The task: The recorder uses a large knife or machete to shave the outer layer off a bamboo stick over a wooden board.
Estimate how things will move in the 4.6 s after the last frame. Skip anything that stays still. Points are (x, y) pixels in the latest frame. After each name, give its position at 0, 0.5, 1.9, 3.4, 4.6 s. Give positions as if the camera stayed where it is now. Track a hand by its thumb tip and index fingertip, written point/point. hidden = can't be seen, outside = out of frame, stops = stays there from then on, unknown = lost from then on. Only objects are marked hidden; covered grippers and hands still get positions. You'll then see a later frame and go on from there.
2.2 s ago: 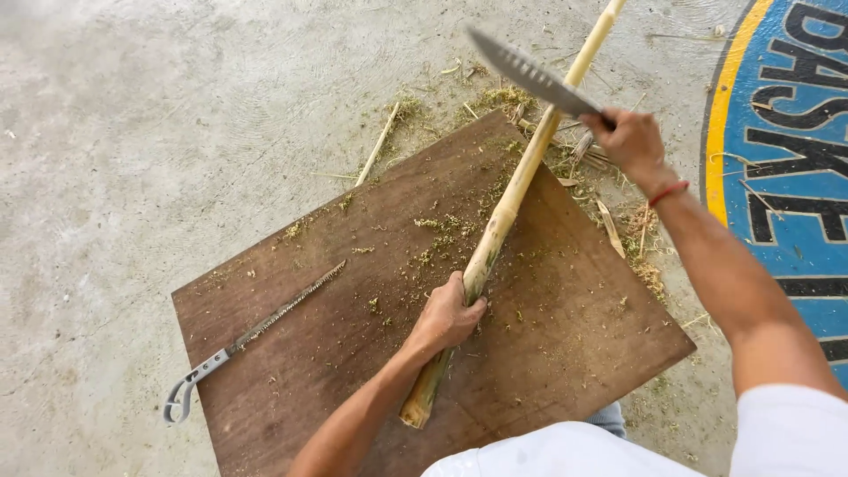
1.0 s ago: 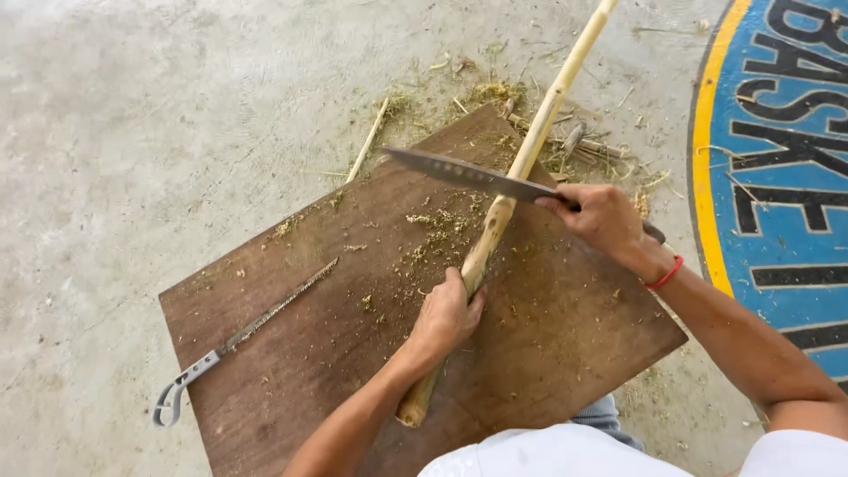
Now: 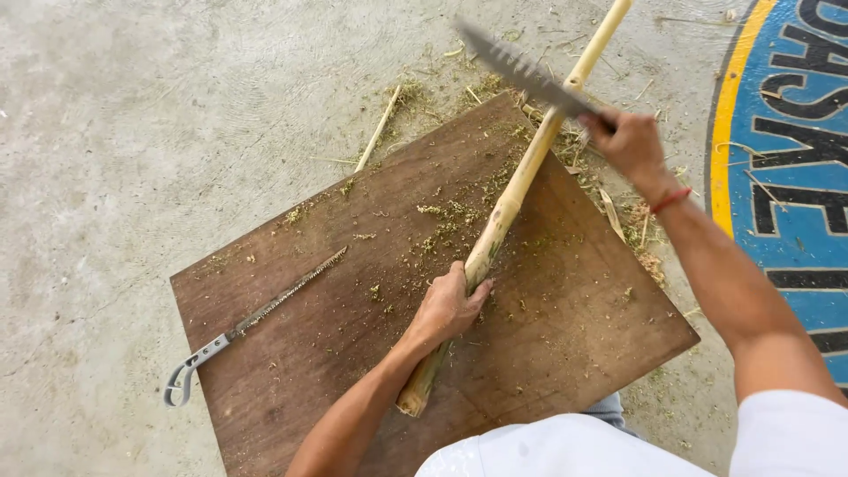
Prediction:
machete with perforated blade: (563, 99) (541, 154) (550, 99) (567, 96) (544, 147)
left hand: (490, 282)/(467, 278) (487, 278)/(467, 285) (487, 259)/(468, 270) stops
right hand: (582, 121)/(591, 129) (563, 165)/(569, 164) (566, 111)/(575, 127) (580, 107)/(594, 119) (568, 166)/(572, 170)

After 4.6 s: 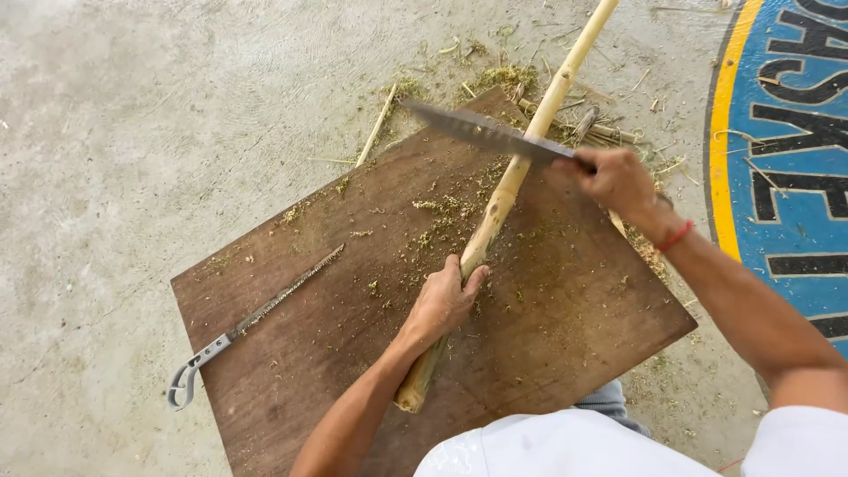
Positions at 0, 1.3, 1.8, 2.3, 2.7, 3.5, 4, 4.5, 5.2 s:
machete with perforated blade: (538, 148) (536, 130) (528, 146) (549, 110) (579, 69) (602, 61) (583, 88) (577, 99) (533, 144)
left hand: (485, 268)/(466, 273) (481, 268)/(466, 276) (483, 271)/(464, 280) (481, 270)/(460, 277) (471, 265)/(470, 284) (476, 282)/(457, 291) (475, 283)/(457, 289) (479, 278)/(462, 290) (492, 273)/(475, 274)
right hand: (562, 167)/(567, 170) (558, 149)/(566, 153) (547, 160)/(560, 162) (567, 115)/(574, 119) (589, 85)/(600, 96) (607, 62)/(608, 80) (593, 93)/(593, 105) (590, 107)/(587, 126) (551, 161)/(559, 164)

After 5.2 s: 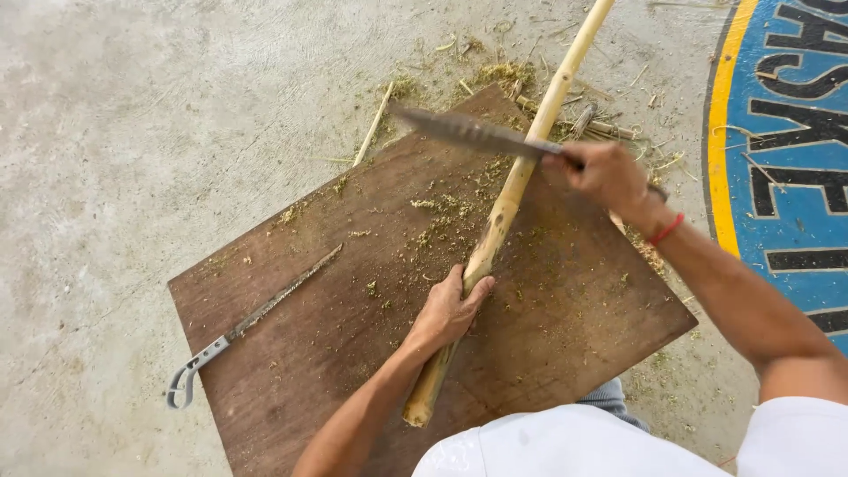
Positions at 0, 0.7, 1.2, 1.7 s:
machete with perforated blade: (531, 147) (537, 160) (537, 157) (553, 87)
right hand: (550, 164)/(558, 167) (561, 172)/(568, 180) (564, 167)/(571, 180) (571, 100)/(579, 107)

